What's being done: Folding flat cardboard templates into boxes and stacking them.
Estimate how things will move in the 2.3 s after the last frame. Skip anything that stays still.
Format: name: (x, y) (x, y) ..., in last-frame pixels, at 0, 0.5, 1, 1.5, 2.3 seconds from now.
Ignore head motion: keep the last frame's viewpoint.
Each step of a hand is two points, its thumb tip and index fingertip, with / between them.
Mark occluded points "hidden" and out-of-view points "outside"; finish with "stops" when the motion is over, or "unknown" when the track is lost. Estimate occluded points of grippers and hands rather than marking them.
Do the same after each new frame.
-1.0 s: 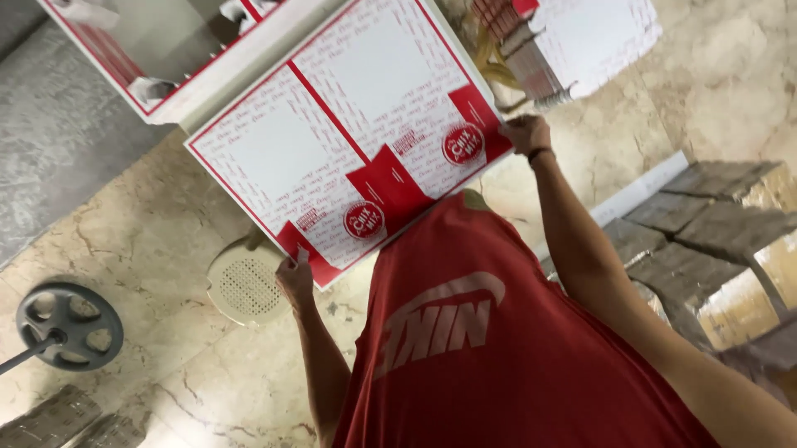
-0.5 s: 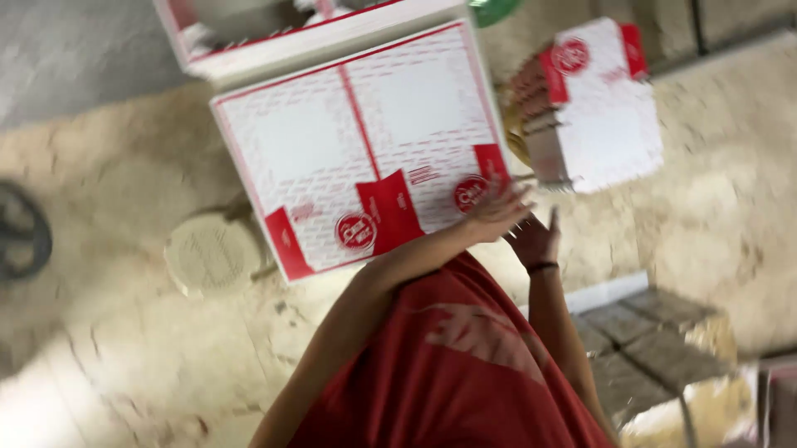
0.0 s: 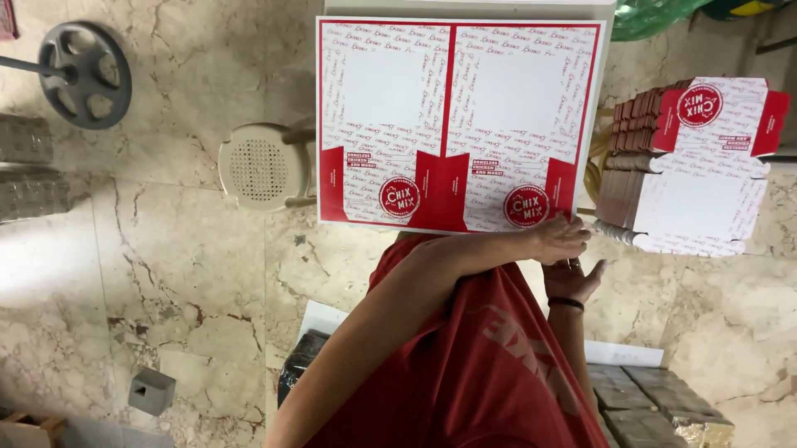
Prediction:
red and white printed cardboard sheet: (446, 127) (446, 127) (447, 133) (452, 143) (434, 158)
left hand: (558, 248)/(569, 242) (569, 249)/(585, 247) (449, 200)/(412, 154) (322, 206)/(322, 188) (544, 236)/(560, 172)
right hand: (607, 258)/(574, 247) (627, 244)/(580, 230) (548, 211)/(550, 212) (547, 234)/(543, 243) (543, 235)/(548, 263)

